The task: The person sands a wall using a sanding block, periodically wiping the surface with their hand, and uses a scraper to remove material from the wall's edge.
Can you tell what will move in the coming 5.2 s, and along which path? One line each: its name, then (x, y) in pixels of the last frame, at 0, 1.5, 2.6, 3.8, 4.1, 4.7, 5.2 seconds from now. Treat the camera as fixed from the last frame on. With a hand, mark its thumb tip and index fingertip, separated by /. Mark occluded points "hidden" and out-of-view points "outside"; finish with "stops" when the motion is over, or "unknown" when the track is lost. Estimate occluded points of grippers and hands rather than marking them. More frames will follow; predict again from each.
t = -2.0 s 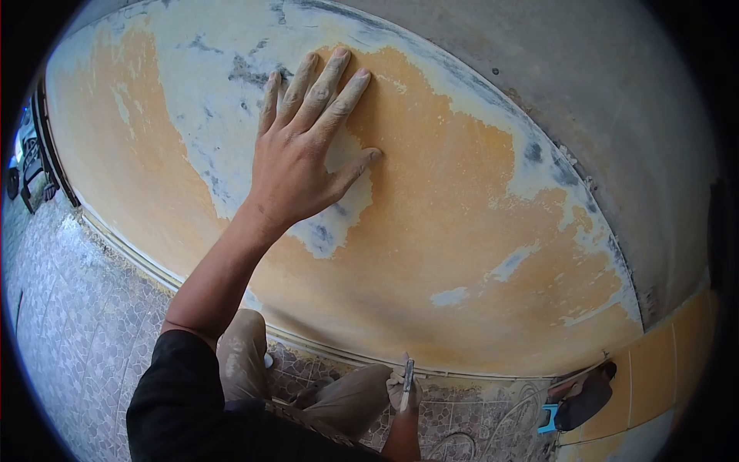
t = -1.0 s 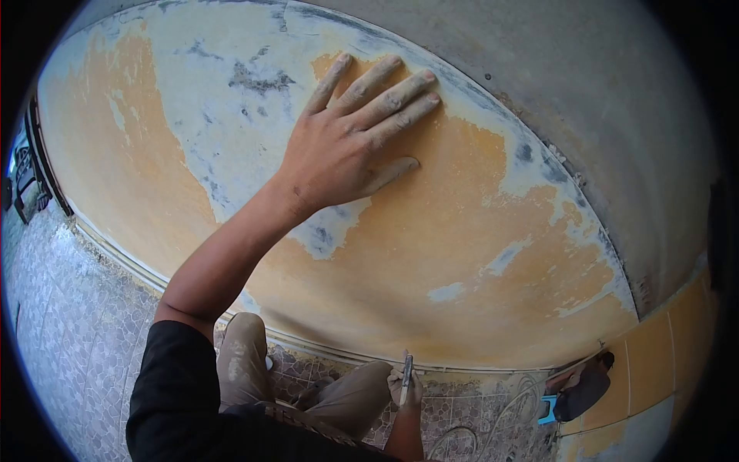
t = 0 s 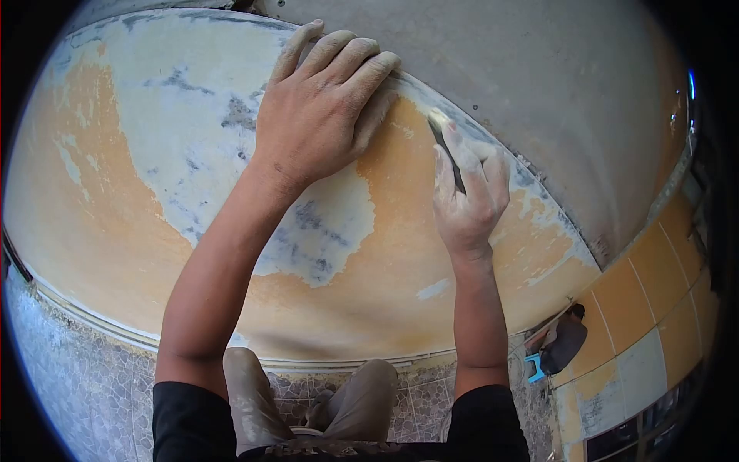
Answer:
wooden sanding block wrapped in dark sandpaper: (447, 154) (431, 111) (451, 164) (438, 147) (463, 121) (434, 205) (455, 167)
left hand: (382, 92)/(393, 56) (354, 67)/(376, 46) (325, 66)/(341, 31) (333, 59)/(337, 41) (333, 60)/(339, 40) (338, 62)/(339, 38) (340, 62)/(340, 37)
right hand: (440, 152)/(442, 126) (431, 116)/(419, 79) (441, 157)/(440, 132) (422, 147)/(432, 113) (448, 116)/(470, 79) (425, 189)/(446, 161) (442, 158)/(468, 127)

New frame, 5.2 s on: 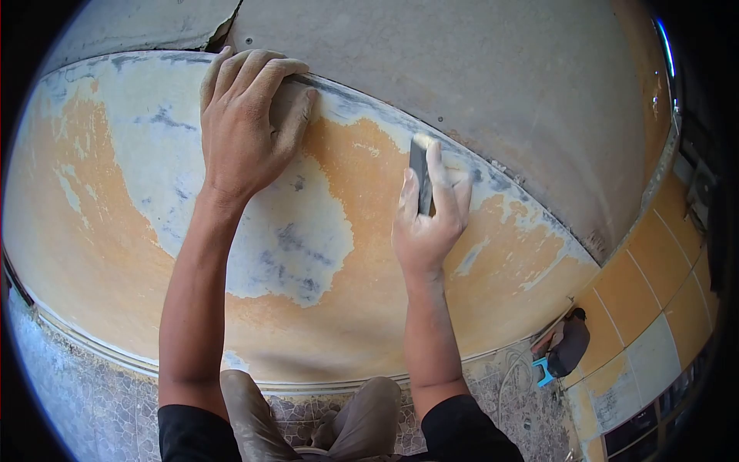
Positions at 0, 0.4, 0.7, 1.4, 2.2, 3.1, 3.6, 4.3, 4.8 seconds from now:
wooden sanding block wrapped in dark sandpaper: (421, 179) (409, 174) (389, 197) (374, 109) (356, 115) (373, 105) (397, 137) (421, 162) (443, 158)
right hand: (410, 172)/(430, 139) (396, 165)/(419, 131) (379, 187)/(398, 154) (364, 113)/(369, 62) (349, 122)/(352, 74) (360, 108)/(370, 57) (385, 138)/(396, 95) (411, 159)/(434, 123) (430, 157)/(457, 124)

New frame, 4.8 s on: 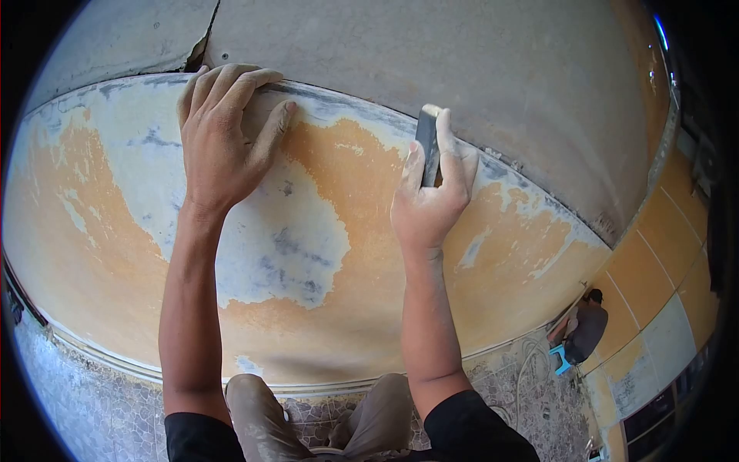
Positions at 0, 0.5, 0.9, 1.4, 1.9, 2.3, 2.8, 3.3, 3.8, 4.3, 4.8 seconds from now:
wooden sanding block wrapped in dark sandpaper: (428, 150) (404, 197) (430, 197) (428, 226) (412, 277) (391, 339) (383, 347) (382, 349) (370, 347) (371, 357) (361, 335)
left hand: (285, 105)/(274, 78) (286, 105)/(274, 78) (284, 104)/(275, 78) (283, 102)/(271, 76) (282, 105)/(270, 77) (348, 148)/(299, 94) (451, 239)/(471, 194) (355, 179)/(357, 119) (339, 251)/(327, 196) (317, 209)/(295, 139) (347, 309)/(352, 273)
right hand: (416, 150)/(439, 114) (396, 192)/(413, 161) (423, 190)/(447, 160) (416, 215)/(441, 193) (405, 273)/(430, 249) (386, 338)/(400, 321) (379, 346)/(394, 328) (379, 347)/(395, 329) (369, 342)/(387, 320) (372, 350)/(389, 331) (372, 317)/(343, 279)

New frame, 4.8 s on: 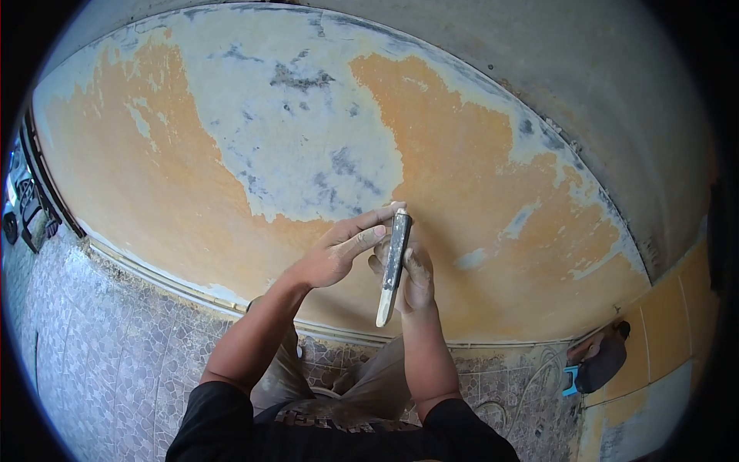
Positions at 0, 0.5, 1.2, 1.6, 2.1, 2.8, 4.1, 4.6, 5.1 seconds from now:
wooden sanding block wrapped in dark sandpaper: (394, 264) (339, 177) (361, 67) (358, 73) (364, 33) (351, 79) (363, 46) (361, 33) (387, 42)
left hand: (387, 229)/(399, 203) (333, 141)/(331, 121) (364, 62)/(344, 60) (360, 72)/(337, 73) (369, 31)/(346, 32) (356, 77)/(336, 78) (364, 49)/(344, 48) (365, 41)/(347, 41) (385, 46)/(367, 43)
right hand: (408, 248)/(390, 210) (418, 174)/(464, 134) (423, 66)/(452, 52) (422, 70)/(449, 53) stops

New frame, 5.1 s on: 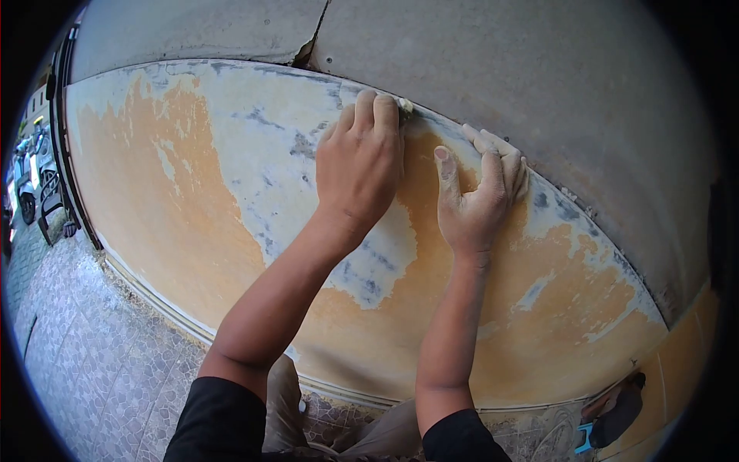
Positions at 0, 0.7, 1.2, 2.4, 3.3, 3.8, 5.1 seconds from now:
wooden sanding block wrapped in dark sandpaper: (403, 118) (376, 147) (370, 111) (359, 98) (384, 102) (376, 139) (373, 159)
left hand: (401, 121)/(382, 118) (379, 149)/(357, 147) (374, 115)/(354, 115) (365, 102)/(342, 104) (385, 112)/(363, 111) (377, 145)/(355, 147) (375, 161)/(356, 162)

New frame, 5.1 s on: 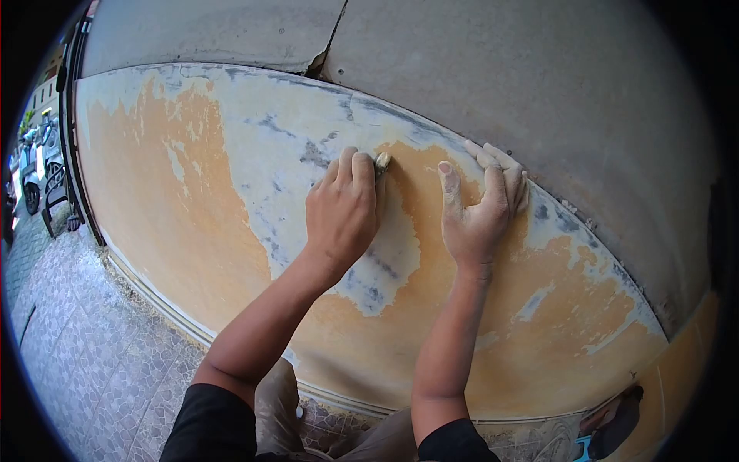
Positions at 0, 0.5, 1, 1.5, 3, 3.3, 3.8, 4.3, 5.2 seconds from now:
wooden sanding block wrapped in dark sandpaper: (380, 169) (382, 169) (377, 135) (406, 117) (415, 167) (426, 189) (419, 165) (399, 126) (444, 216)
left hand: (382, 171)/(364, 171) (381, 170)/(362, 167) (380, 138)/(358, 136) (406, 121)/(388, 122) (416, 169)/(396, 165) (420, 191)/(407, 186) (416, 168)/(401, 163) (402, 128)/(383, 128) (387, 119)/(355, 81)
right hand: (440, 165)/(467, 143) (439, 164)/(466, 144) (438, 167)/(465, 145) (440, 164)/(467, 144) (440, 166)/(465, 148) (438, 167)/(464, 149) (442, 161)/(465, 146) (445, 161)/(466, 146) (435, 225)/(468, 193)

